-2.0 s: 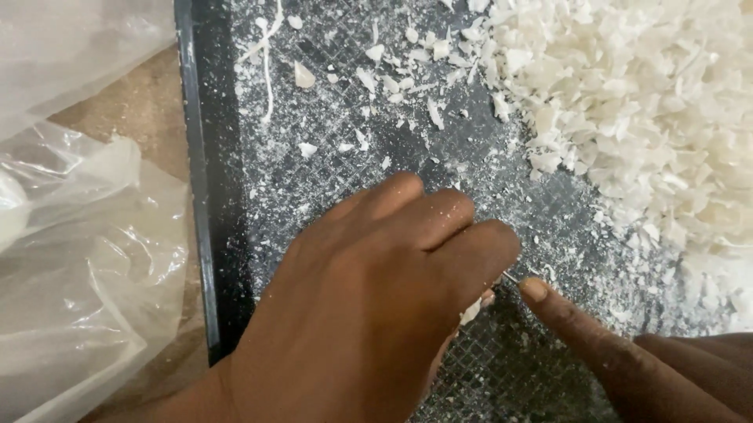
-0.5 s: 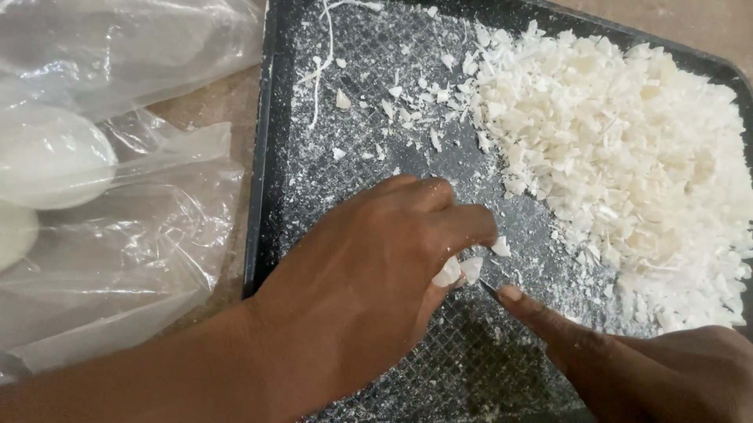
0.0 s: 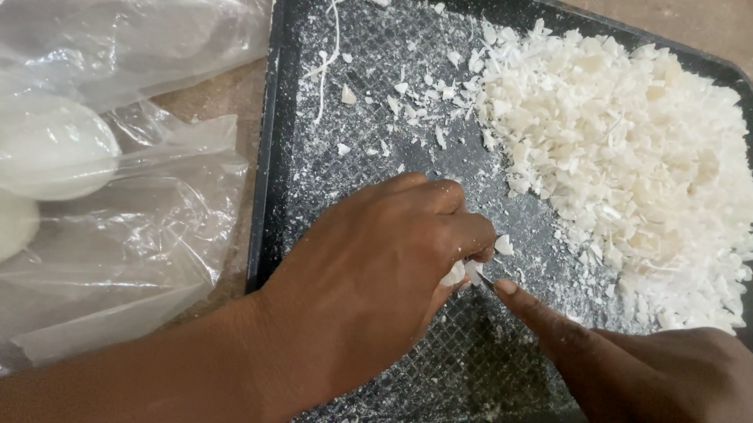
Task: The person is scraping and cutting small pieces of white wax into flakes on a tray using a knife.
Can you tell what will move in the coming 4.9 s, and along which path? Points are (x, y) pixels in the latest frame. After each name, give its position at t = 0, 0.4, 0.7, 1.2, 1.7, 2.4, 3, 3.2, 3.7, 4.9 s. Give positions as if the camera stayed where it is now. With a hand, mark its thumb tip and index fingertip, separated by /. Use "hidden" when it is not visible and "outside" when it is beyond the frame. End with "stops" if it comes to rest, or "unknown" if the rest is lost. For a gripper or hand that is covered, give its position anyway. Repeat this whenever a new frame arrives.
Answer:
knife with blue-grey handle: (489, 286) (482, 279) (479, 271) (477, 267) (509, 261) (564, 249) (576, 262) (588, 301) (486, 399) (493, 266)
small white wax piece: (459, 273) (460, 276) (461, 274) (464, 271) (465, 267) (531, 247) (576, 293) (575, 269) (555, 232) (473, 207)
left hand: (451, 281)/(472, 263) (439, 250)/(466, 247) (443, 245)/(461, 254) (450, 248)/(458, 255) (463, 272)/(482, 231) (535, 285)/(582, 214) (561, 322)/(601, 267) (565, 292)/(589, 239) (553, 251)/(571, 191) (458, 249)/(504, 162)
right hand: (546, 398)/(522, 306) (538, 401)/(512, 304) (527, 384)/(502, 295) (522, 363)/(499, 282) (553, 331)/(528, 255) (580, 311)/(558, 217) (609, 345)/(584, 249) (610, 378)/(574, 309) (507, 415)/(528, 395) (547, 291)/(491, 260)

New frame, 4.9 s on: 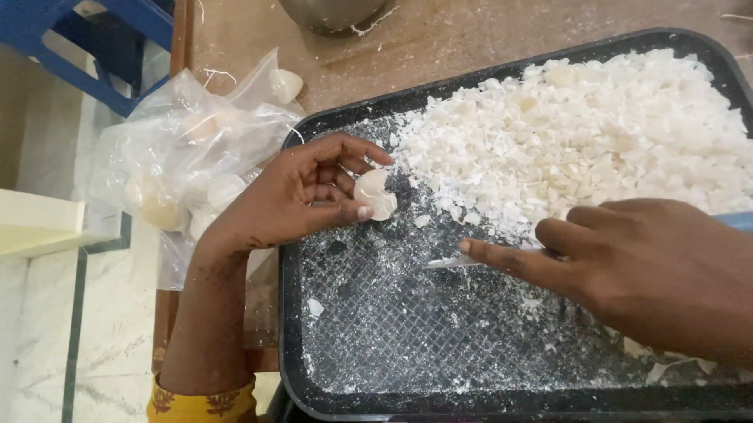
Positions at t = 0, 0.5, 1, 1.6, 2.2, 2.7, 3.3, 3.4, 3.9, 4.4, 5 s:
knife with blue-grey handle: (500, 255) (472, 196) (456, 196) (456, 206) (455, 217) (459, 234) (462, 228) (462, 227) (479, 243) (475, 273) (472, 282)
small white wax piece: (374, 195) (382, 203) (375, 202) (373, 211) (372, 217) (363, 227) (380, 224) (382, 226) (393, 222) (388, 228) (385, 233)
left hand: (374, 220)/(387, 167) (373, 216)/(397, 176) (371, 199)/(393, 175) (377, 251)/(398, 186) (375, 257)/(399, 192) (376, 267)/(384, 211) (373, 257)/(385, 208) (378, 257)/(382, 207) (396, 250)/(384, 215) (393, 253)/(385, 219) (376, 259)/(394, 210)
right hand: (588, 273)/(490, 249) (547, 232)/(475, 186) (542, 234)/(473, 195) (539, 242)/(473, 209) (540, 254)/(476, 220) (546, 269)/(479, 236) (545, 264)/(481, 234) (547, 268)/(484, 233) (545, 298)/(481, 244) (502, 319)/(460, 284) (497, 320)/(447, 291)

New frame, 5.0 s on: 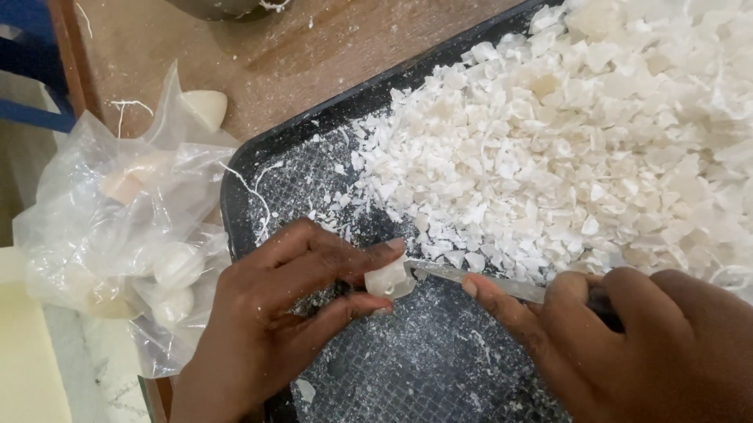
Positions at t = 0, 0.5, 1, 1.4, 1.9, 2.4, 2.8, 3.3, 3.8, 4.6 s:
knife with blue-grey handle: (515, 289) (479, 269) (499, 267) (478, 223) (515, 219) (516, 281) (479, 248) (488, 219) (483, 249) (490, 258)
small white wax piece: (389, 277) (419, 296) (408, 286) (357, 255) (354, 254) (346, 244) (355, 253) (372, 249) (385, 270) (391, 252)
left hand: (385, 310)/(394, 246) (411, 325)/(432, 280) (389, 325)/(400, 274) (356, 288)/(353, 226) (355, 290)/(346, 224) (349, 280)/(334, 219) (354, 293)/(346, 228) (375, 294)/(374, 242) (387, 299)/(398, 248) (391, 291)/(400, 221)
right hand: (555, 334)/(485, 306) (508, 338)/(467, 272) (530, 380)/(473, 274) (578, 273)/(505, 227) (608, 260)/(542, 212) (565, 329)/(484, 288) (579, 293)/(498, 260) (583, 270)/(519, 224) (599, 305)/(519, 255) (602, 405)/(528, 268)

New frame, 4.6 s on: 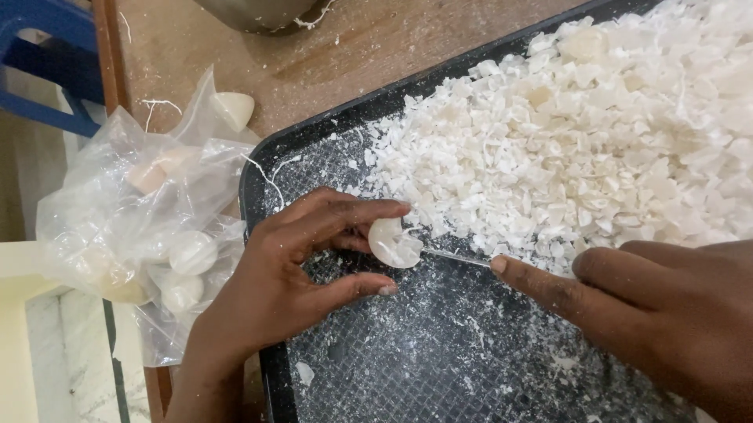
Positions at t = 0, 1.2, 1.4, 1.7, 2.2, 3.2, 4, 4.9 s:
knife with blue-grey handle: (481, 263) (471, 254) (463, 245) (466, 247) (517, 241) (515, 267) (479, 214) (467, 226)
small white wax piece: (394, 242) (403, 247) (399, 240) (396, 238) (390, 228) (381, 253) (344, 252) (351, 252)
left hand: (393, 278)/(404, 215) (400, 267)/(417, 220) (403, 270)/(413, 211) (402, 273)/(402, 206) (409, 270)/(409, 191) (369, 255)/(383, 240) (343, 236)/(363, 231) (370, 288)/(351, 225)
right hand: (580, 400)/(515, 275) (585, 330)/(506, 275) (590, 311)/(500, 263) (590, 316)/(498, 258) (598, 306)/(507, 249) (591, 355)/(507, 277) (579, 277)/(509, 231) (567, 303)/(497, 238)

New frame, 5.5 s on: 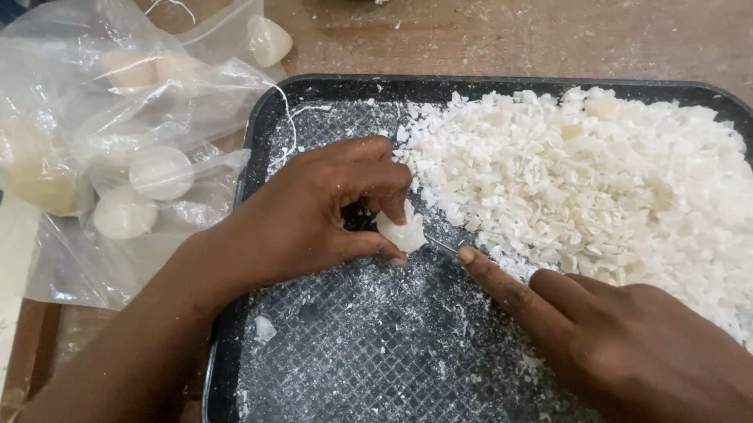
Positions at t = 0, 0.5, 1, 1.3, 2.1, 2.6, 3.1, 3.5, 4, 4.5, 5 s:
knife with blue-grey handle: (453, 250) (450, 241) (576, 268) (560, 289) (598, 198) (588, 271) (572, 285) (561, 252) (547, 231) (553, 245) (557, 261)
small white wax piece: (402, 229) (404, 223) (394, 222) (398, 220) (397, 207) (401, 220) (400, 218) (403, 217) (403, 216) (412, 208) (410, 216)
left hand: (405, 259)/(387, 223) (407, 258)/(387, 217) (405, 260)/(374, 213) (406, 258)/(381, 210) (408, 245)/(423, 184) (409, 264)/(429, 210) (401, 257)/(431, 212) (405, 257)/(427, 214) (406, 252)/(424, 208) (387, 235)/(417, 193) (397, 241)/(419, 200)
right hand: (535, 348)/(480, 269) (543, 323)/(471, 254) (585, 311)/(553, 228) (604, 336)/(549, 253) (668, 347)/(653, 272) (722, 328)/(683, 352) (662, 336)/(652, 358) (665, 256)/(645, 292) (566, 186)/(575, 246) (616, 249)/(596, 273) (633, 291)/(618, 301)

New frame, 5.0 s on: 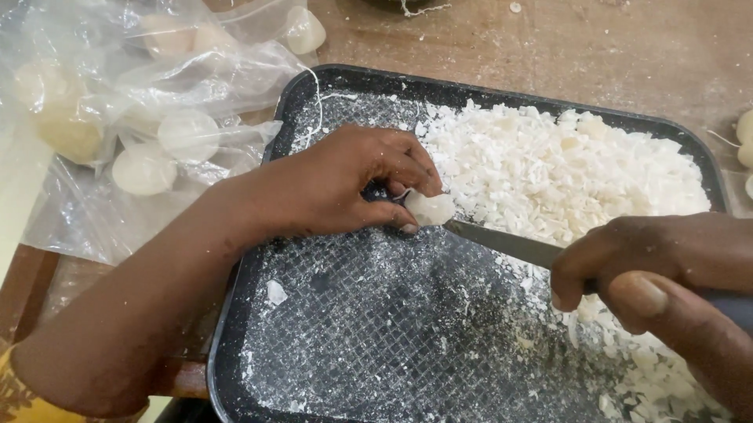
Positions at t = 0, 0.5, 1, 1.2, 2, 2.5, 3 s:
knife with blue-grey handle: (551, 257) (537, 210) (527, 258) (573, 276) (568, 268) (572, 276) (571, 277)
right hand: (614, 279)/(598, 294) (601, 175)/(593, 224) (579, 276)/(550, 304) (651, 288)/(607, 300) (658, 281)/(613, 293) (639, 292)/(602, 301) (642, 313)/(606, 315)

